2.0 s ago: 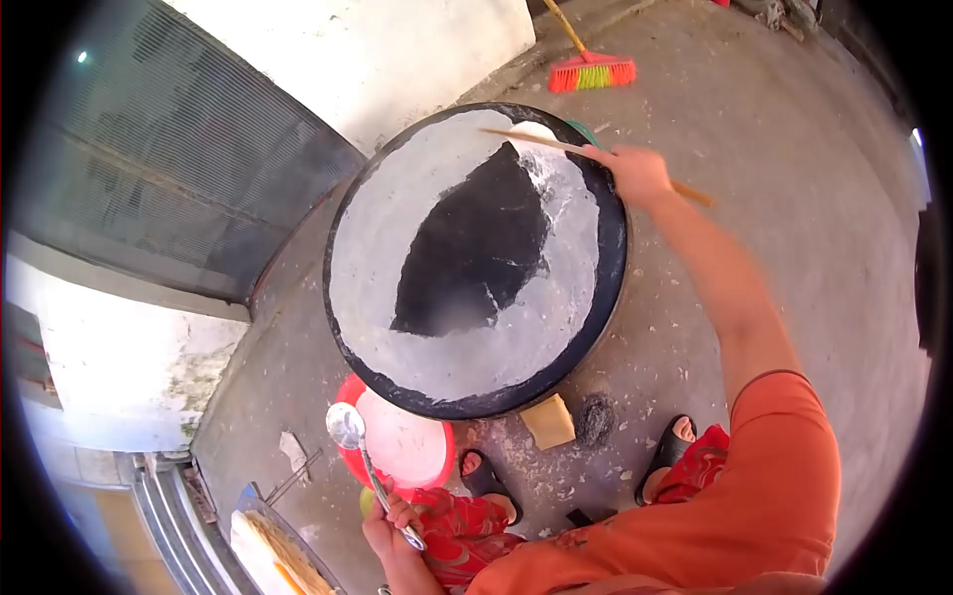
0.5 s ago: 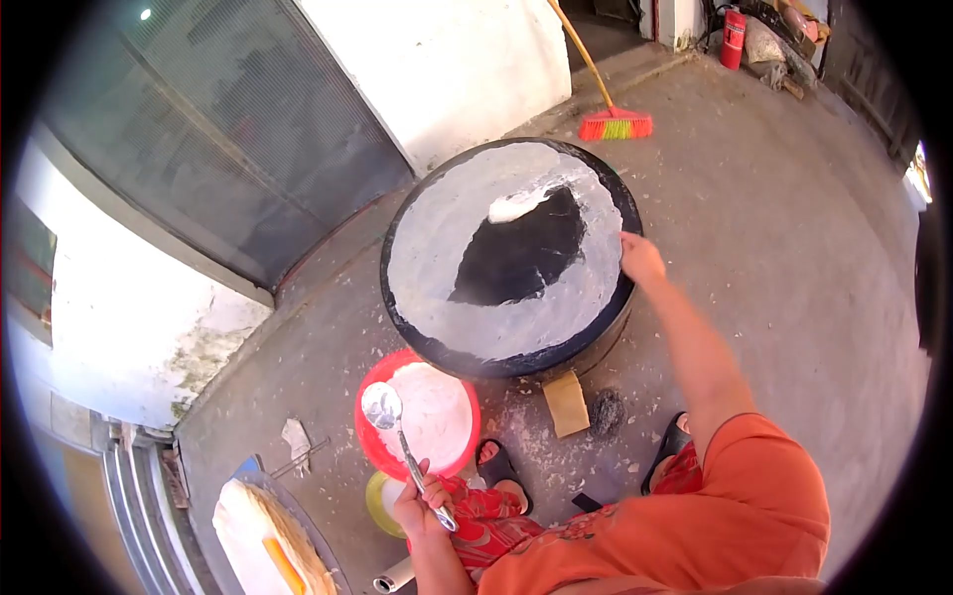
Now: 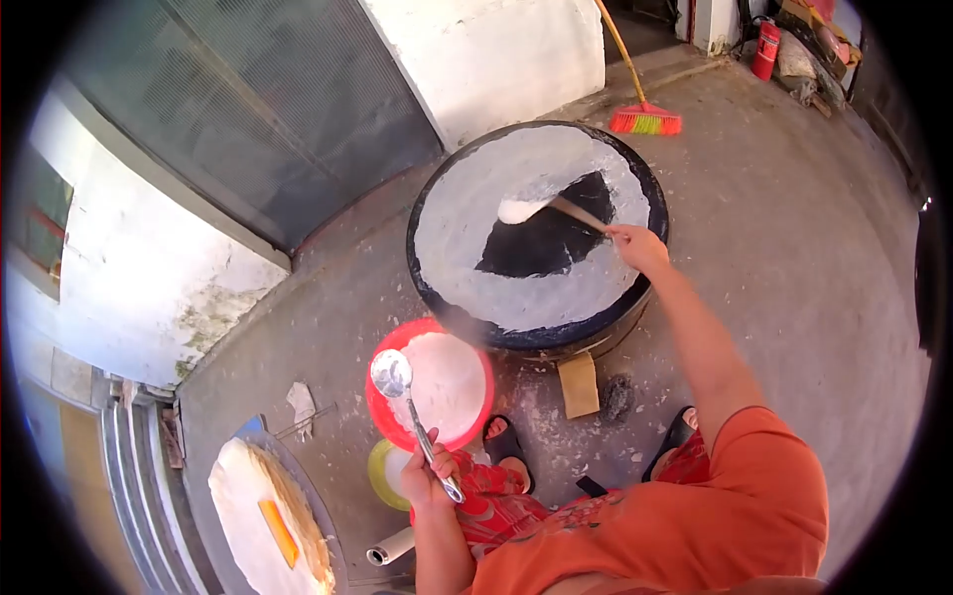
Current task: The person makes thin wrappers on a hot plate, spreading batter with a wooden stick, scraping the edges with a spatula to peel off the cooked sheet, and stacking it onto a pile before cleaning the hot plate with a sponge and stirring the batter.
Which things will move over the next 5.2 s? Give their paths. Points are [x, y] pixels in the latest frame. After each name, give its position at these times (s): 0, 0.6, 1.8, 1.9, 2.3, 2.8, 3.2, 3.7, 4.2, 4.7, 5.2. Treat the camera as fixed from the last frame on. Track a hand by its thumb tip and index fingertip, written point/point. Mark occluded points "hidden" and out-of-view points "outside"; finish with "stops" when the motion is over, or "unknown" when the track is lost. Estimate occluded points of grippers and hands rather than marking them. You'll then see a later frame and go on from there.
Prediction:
wooden spreading stick: [593, 222] [546, 267] [556, 294] [597, 248] [622, 229] [644, 240] [646, 233] [634, 259] [563, 299] [581, 317] [624, 288]
metal ladle: [415, 419] [417, 422] [421, 427] [424, 426] [431, 423] [433, 421] [436, 418] [438, 424] [429, 434] stops
right hand: [613, 237]/[605, 231] [578, 269]/[568, 264] [602, 321]/[589, 299] [623, 291]/[613, 269] [642, 273]/[638, 253] [665, 270]/[664, 250] [683, 254]/[671, 249] [649, 282]/[641, 273] [606, 312]/[596, 304] [607, 351]/[595, 329] [646, 341]/[639, 311]

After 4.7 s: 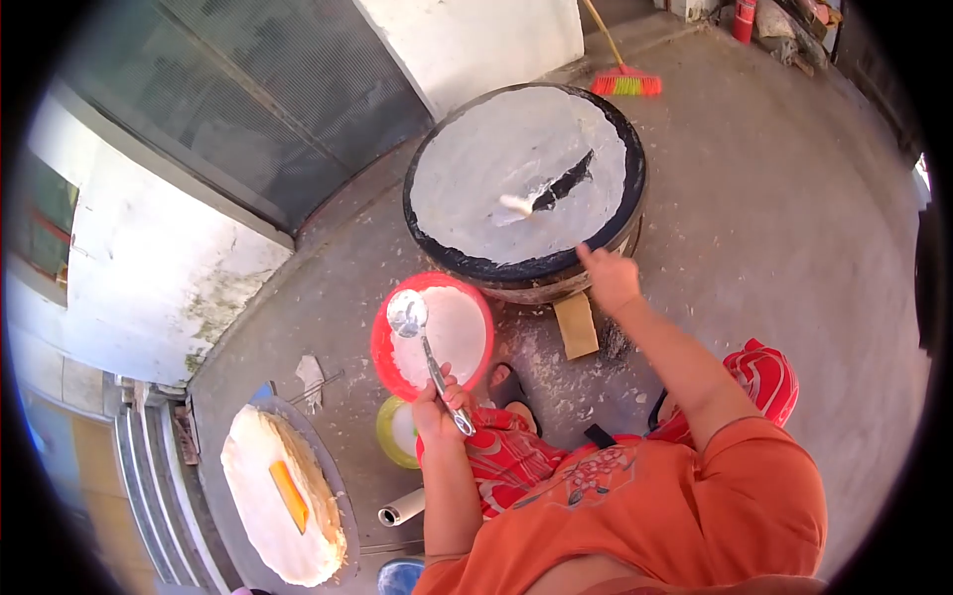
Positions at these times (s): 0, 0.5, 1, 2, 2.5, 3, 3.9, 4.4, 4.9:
wooden spreading stick: [566, 241] [604, 213] [640, 197] [622, 247] [566, 279] [582, 262] [615, 228] [591, 206] [568, 231]
metal ladle: [430, 358] [428, 359] [432, 355] [502, 309] [520, 277] [429, 279] [441, 382] stops
left hand: [429, 378]/[445, 365] [429, 378]/[446, 364] [433, 372]/[452, 359] [505, 340]/[520, 338] [530, 297]/[543, 306] [419, 326]/[441, 301] [384, 357]/[390, 351] [486, 291]/[491, 281] [503, 291]/[512, 280]
right hand: [594, 272]/[581, 252] [631, 262]/[621, 233] [657, 231]/[654, 219] [636, 274]/[625, 264] [595, 301]/[587, 290] [581, 323]/[576, 313] [647, 281]/[639, 259] [615, 232]/[609, 218] [598, 249]/[593, 233]

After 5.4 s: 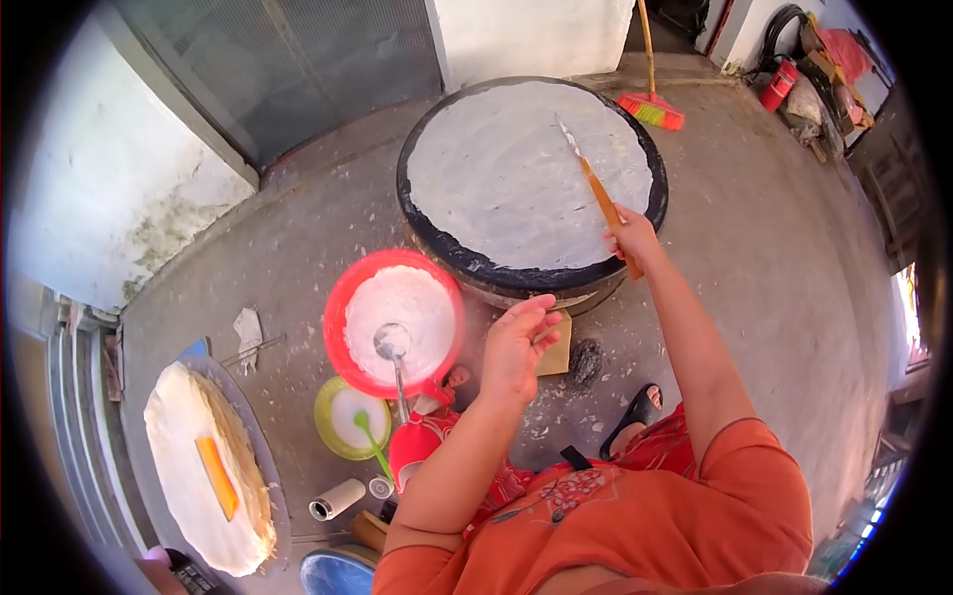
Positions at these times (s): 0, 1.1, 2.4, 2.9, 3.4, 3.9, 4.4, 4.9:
wooden spreading stick: [600, 193] [536, 158] [492, 219] [650, 220] [643, 214] [667, 209] [647, 208] [656, 202]
right hand: [611, 230]/[614, 204] [546, 171]/[538, 166] [529, 245]/[522, 236] [666, 265]/[663, 249] [662, 248]/[655, 235] [686, 244]/[681, 231] [665, 239]/[655, 226] [671, 228]/[663, 215]

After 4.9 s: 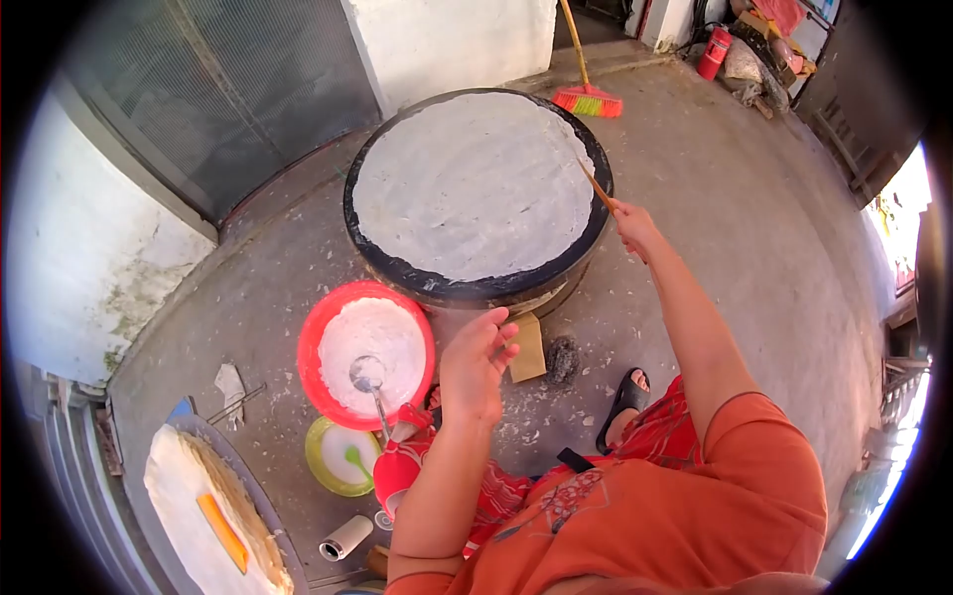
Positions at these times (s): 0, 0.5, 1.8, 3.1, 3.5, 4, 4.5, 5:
wooden spreading stick: [599, 189] [591, 198] [646, 158] [372, 436] [368, 430] [375, 435] [391, 335] [389, 353]
left hand: [489, 327]/[497, 314] [496, 325]/[504, 312] [440, 333]/[449, 314] [369, 490]/[376, 494] [369, 491]/[378, 494] [367, 488]/[377, 488] [355, 488]/[336, 484] [237, 539]/[219, 548]
right hand: [619, 211]/[609, 200] [618, 225]/[606, 213] [656, 222]/[659, 195] [376, 435]/[371, 430] [376, 430]/[363, 430] [386, 426]/[378, 422] [427, 372]/[407, 346] [467, 398]/[454, 382]

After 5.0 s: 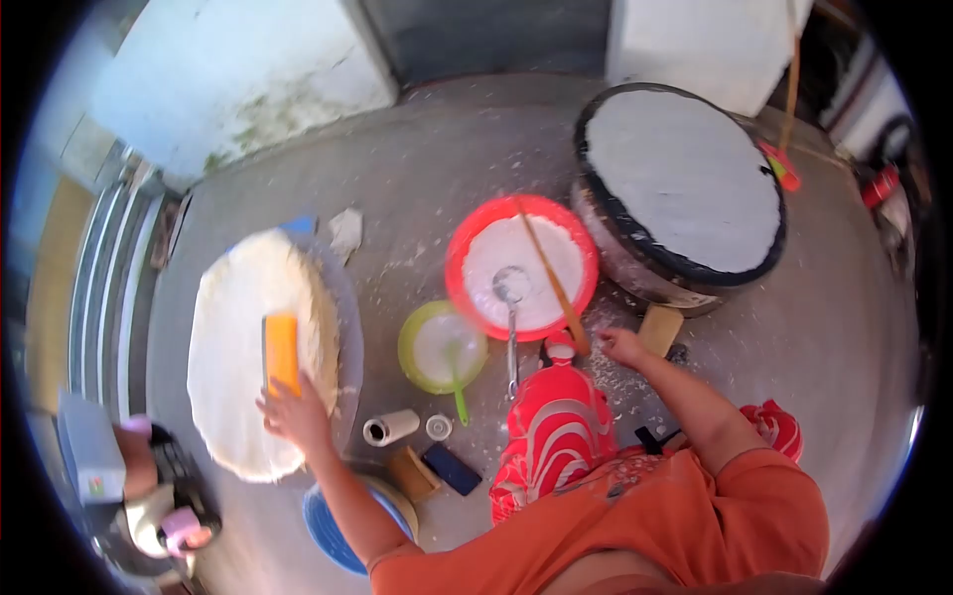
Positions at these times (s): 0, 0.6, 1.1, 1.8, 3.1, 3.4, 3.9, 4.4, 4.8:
orange scraper: [281, 353] [279, 348] [325, 300] [743, 291] [736, 107] [710, 88] [574, 117] [687, 289] [796, 258]
left hand: [305, 378]/[271, 379] [295, 371]/[278, 382] [324, 353]/[305, 354] [653, 382]/[665, 339] [622, 253]/[596, 240] [618, 247]/[590, 243] [624, 265]/[596, 256] [617, 340]/[599, 313] [630, 366]/[623, 336]
right hand: [603, 350]/[598, 330] [630, 392]/[621, 379] [643, 370]/[642, 354] [757, 304]/[768, 285] [746, 106]/[745, 88] [719, 87]/[715, 70] [597, 103]/[574, 93] [718, 291]/[713, 281] [801, 262]/[811, 259]

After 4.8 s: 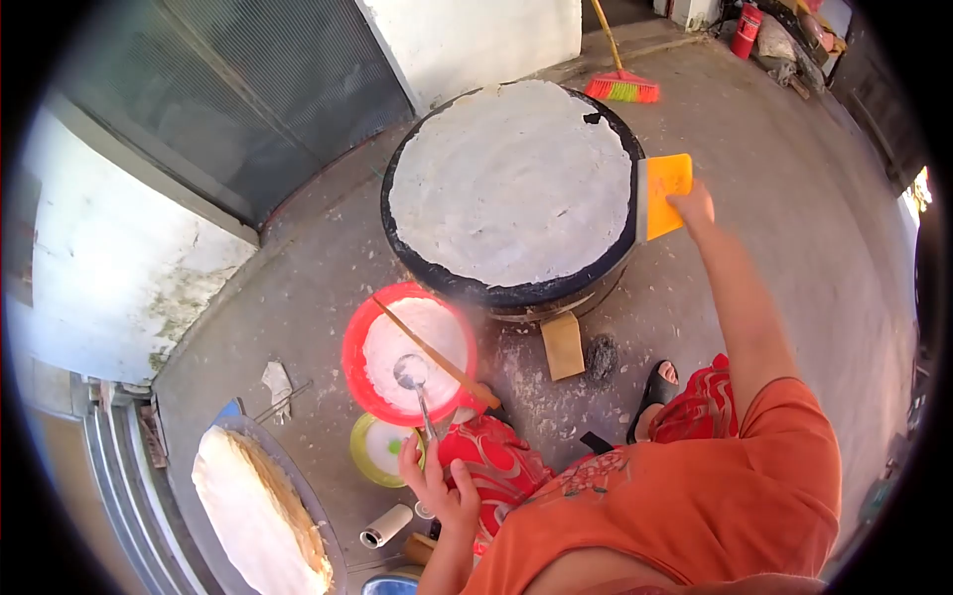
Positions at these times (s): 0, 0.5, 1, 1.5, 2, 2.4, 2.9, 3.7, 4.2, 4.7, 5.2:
orange scraper: [664, 196] [549, 383] [551, 378] [559, 373] [561, 380] [574, 340] [473, 265] [249, 573] [379, 427] [368, 394] [305, 457]
thin round white wrapper: [511, 181] [511, 181] [523, 176] [541, 142] [533, 188] [506, 214] [271, 327] [205, 555] [251, 541] stops
left hand: [458, 462]/[437, 442] [484, 406]/[465, 377] [528, 284]/[523, 263] [499, 171]/[498, 167] [507, 301]/[508, 284] [426, 287]/[424, 289] [165, 345]/[161, 341] outside outside [293, 580]/[276, 579] [294, 576]/[280, 576]
right hand: [672, 197]/[684, 184] [581, 391]/[573, 370] [595, 393]/[586, 379] [603, 392]/[596, 377] [600, 394]/[594, 382] [622, 342]/[614, 328] [451, 174]/[482, 78] [203, 536]/[187, 539] [329, 384]/[307, 364] [343, 372]/[369, 376] [311, 449]/[310, 450]

